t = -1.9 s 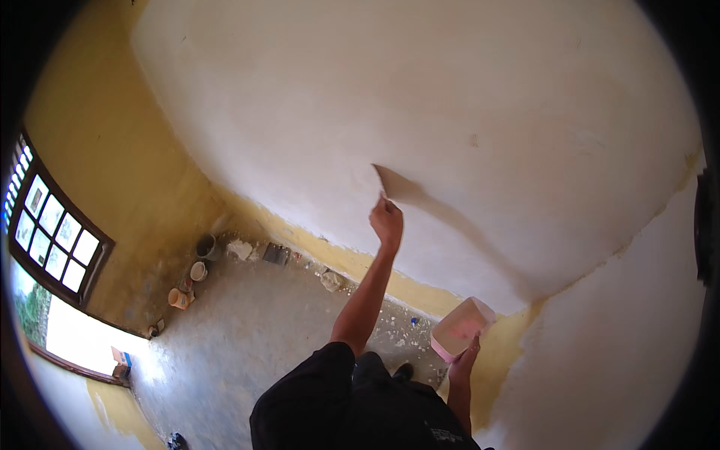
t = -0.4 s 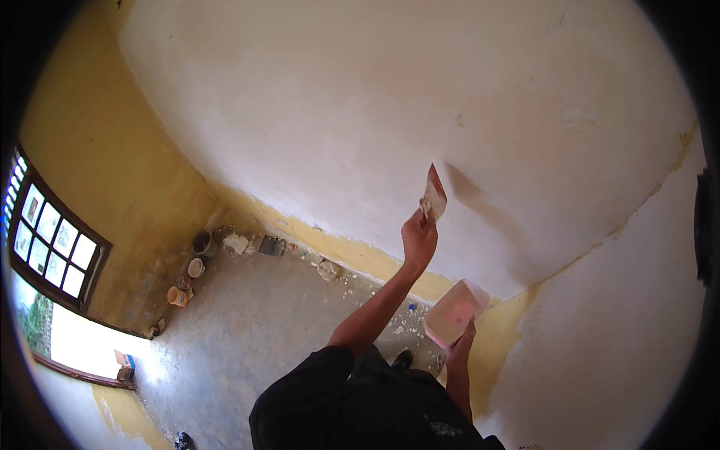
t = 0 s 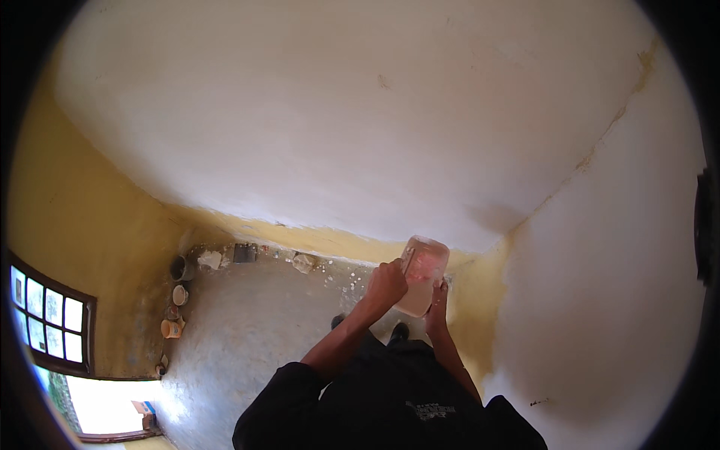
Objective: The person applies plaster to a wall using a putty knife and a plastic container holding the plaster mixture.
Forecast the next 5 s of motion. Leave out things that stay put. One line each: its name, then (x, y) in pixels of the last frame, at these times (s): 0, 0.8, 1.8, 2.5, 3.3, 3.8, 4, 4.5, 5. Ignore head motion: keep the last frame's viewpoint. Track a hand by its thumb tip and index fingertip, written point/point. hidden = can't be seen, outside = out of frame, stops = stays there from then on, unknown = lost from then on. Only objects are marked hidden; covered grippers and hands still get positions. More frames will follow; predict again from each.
red plaster-covered putty knife: (407, 261) (410, 269) (353, 247) (370, 191) (353, 173) (318, 167) (372, 181) (337, 198) (295, 130)
pink plastic plaster container: (422, 276) (417, 272) (389, 259) (438, 275) (443, 274) (453, 273) (452, 278) (450, 272) (441, 273)
left hand: (406, 272)/(403, 271) (405, 271)/(400, 276) (339, 258)/(344, 253) (378, 210)/(368, 198) (366, 194)/(357, 181) (336, 184)/(325, 176) (386, 201)/(373, 186) (335, 202)/(337, 198) (290, 141)/(292, 134)
right hand: (436, 281)/(435, 274) (428, 274)/(426, 271) (405, 263)/(404, 261) (456, 279)/(450, 272) (460, 274)/(449, 268) (473, 276)/(463, 268) (472, 279)/(460, 270) (470, 273)/(459, 265) (462, 272)/(450, 267)

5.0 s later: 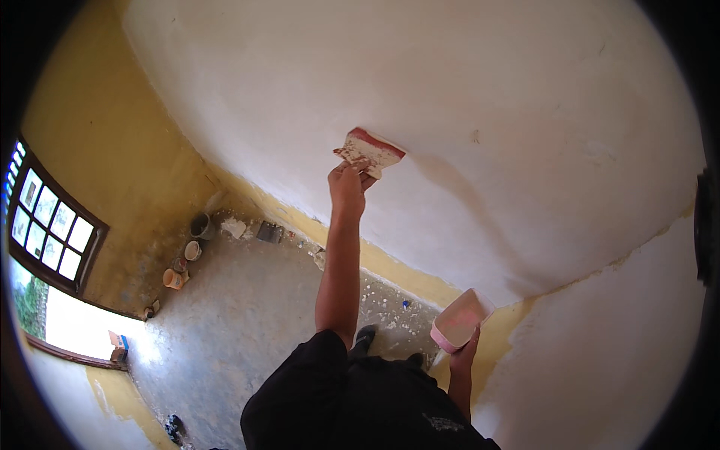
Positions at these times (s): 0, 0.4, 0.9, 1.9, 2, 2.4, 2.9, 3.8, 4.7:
red plaster-covered putty knife: (370, 152) (345, 188) (364, 248) (333, 170) (355, 187) (363, 231) (349, 171) (431, 290) (405, 294)
pink plastic plaster container: (460, 321) (462, 328) (453, 328) (460, 326) (451, 321) (457, 326) (453, 324) (433, 297) (436, 296)
left hand: (363, 162)/(366, 154) (354, 202)/(347, 192) (365, 253)/(365, 250) (347, 190)/(343, 182) (364, 206)/(355, 191) (364, 242)/(364, 242) (345, 184)/(348, 176) (425, 309)/(422, 301) (393, 295)/(399, 290)
right hand: (480, 325)/(469, 317) (479, 335)/(472, 323) (471, 334)/(462, 325) (478, 332)/(470, 321) (470, 325)/(459, 314) (475, 332)/(466, 322) (472, 330)/(462, 320) (449, 307)/(451, 297) (449, 305)/(446, 297)

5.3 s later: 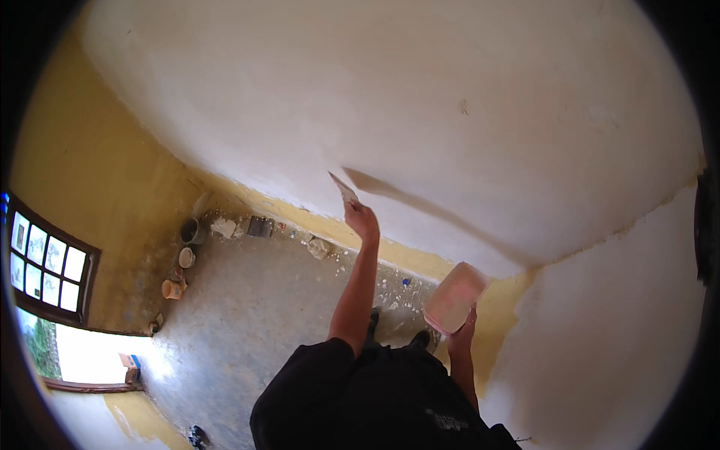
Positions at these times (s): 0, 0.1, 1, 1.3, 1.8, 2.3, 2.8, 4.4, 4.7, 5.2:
red plaster-covered putty knife: (344, 189) (359, 182) (365, 184) (422, 198) (371, 217) (426, 236) (372, 204) (371, 234) (391, 216) (357, 216)
pink plastic plaster container: (454, 298) (462, 303) (463, 304) (466, 303) (479, 318) (481, 321) (473, 320) (455, 325) (456, 325) (463, 320)
left hand: (364, 205)/(361, 199) (375, 200)/(365, 190) (372, 195)/(374, 190) (419, 222)/(416, 209) (376, 226)/(375, 220) (428, 248)/(425, 244) (371, 206)/(373, 202) (370, 237)/(372, 235) (395, 219)/(395, 214) (366, 226)/(367, 224)
right hand: (476, 309)/(469, 298) (480, 314)/(473, 303) (484, 311)/(473, 300) (487, 309)/(475, 299) (497, 327)/(493, 314) (499, 330)/(492, 318) (493, 327)/(485, 315) (471, 334)/(468, 323) (476, 334)/(470, 323) (480, 328)/(478, 317)

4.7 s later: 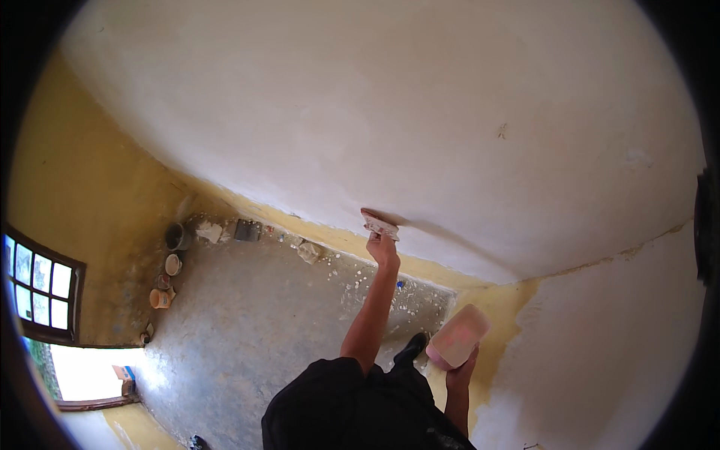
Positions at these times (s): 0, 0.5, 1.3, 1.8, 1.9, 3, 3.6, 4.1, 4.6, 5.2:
red plaster-covered putty knife: (380, 225) (343, 229) (350, 229) (326, 205) (313, 201) (328, 169) (375, 279) (375, 278) (377, 283) (380, 289)
pink plastic plaster container: (457, 336) (464, 331) (440, 326) (435, 317) (435, 315) (419, 304) (393, 286) (391, 283) (388, 284) (384, 279)
left hand: (385, 228)/(385, 222) (354, 239)/(355, 236) (345, 233)/(347, 229) (325, 216)/(325, 206) (320, 214)/(319, 205) (331, 175)/(336, 174) (373, 293)/(367, 291) (371, 291)/(367, 290) (368, 293)/(367, 292) (369, 301)/(368, 294)
right hand: (478, 345)/(470, 333) (482, 340)/(479, 327) (460, 335)/(453, 323) (455, 323)/(447, 311) (455, 322)/(447, 310) (438, 313)/(430, 302) (406, 292)/(412, 283) (402, 292)/(412, 282) (400, 292)/(407, 280) (403, 289)/(402, 275)

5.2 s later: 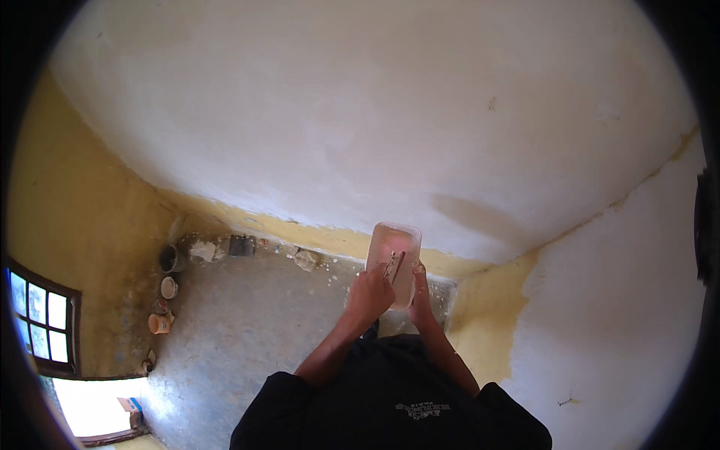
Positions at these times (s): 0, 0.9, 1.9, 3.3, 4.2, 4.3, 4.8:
red plaster-covered putty knife: (394, 267) (374, 267) (366, 154) (340, 128) (357, 119) (387, 116) (296, 145)
pink plastic plaster container: (395, 261) (399, 261) (425, 268) (434, 283) (436, 295) (433, 294) (446, 303)
left hand: (385, 279)/(383, 274) (357, 271)/(361, 265) (370, 184)/(365, 161) (358, 151)/(346, 131) (377, 146)/(366, 128) (402, 152)/(390, 128) (307, 164)/(293, 149)
right hand: (414, 267)/(411, 256) (416, 263)/(409, 258) (445, 273)/(434, 266) (454, 287)/(441, 277) (454, 299)/(446, 292) (453, 299)/(445, 292) (464, 307)/(454, 297)

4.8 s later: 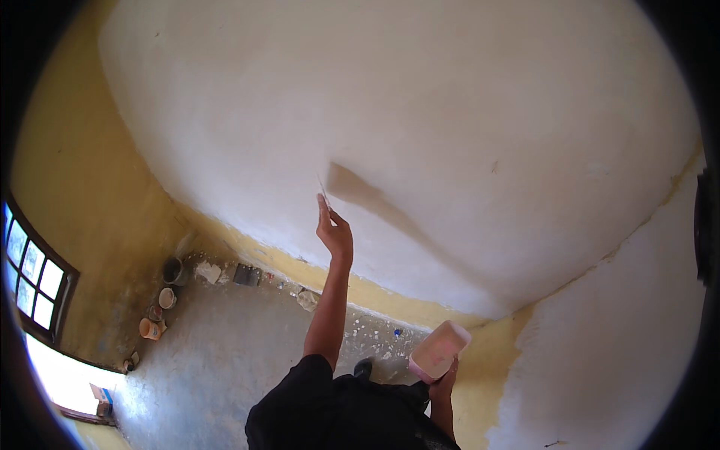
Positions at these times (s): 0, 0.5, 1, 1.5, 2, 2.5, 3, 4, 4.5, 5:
red plaster-covered putty knife: (323, 190) (346, 265) (322, 201) (302, 168) (364, 231) (319, 210) (400, 205) (345, 276) (341, 226) (372, 262)
pink plastic plaster container: (440, 351) (442, 354) (430, 352) (435, 349) (445, 349) (440, 343) (437, 340) (441, 346) (431, 345) (417, 322)
left hand: (330, 210)/(320, 194) (353, 272)/(348, 261) (322, 203)/(324, 196) (299, 182)/(298, 172) (373, 252)/(368, 234) (328, 215)/(331, 210) (397, 227)/(397, 215) (352, 287)/(347, 280) (351, 236)/(346, 227) (361, 274)/(364, 267)
right hand: (457, 356)/(448, 346) (460, 357)/(452, 349) (448, 357)/(437, 348) (453, 354)/(443, 345) (464, 353)/(455, 343) (458, 347)/(447, 338) (456, 346)/(447, 336) (460, 350)/(451, 342) (450, 350)/(443, 342) (434, 330)/(429, 324)

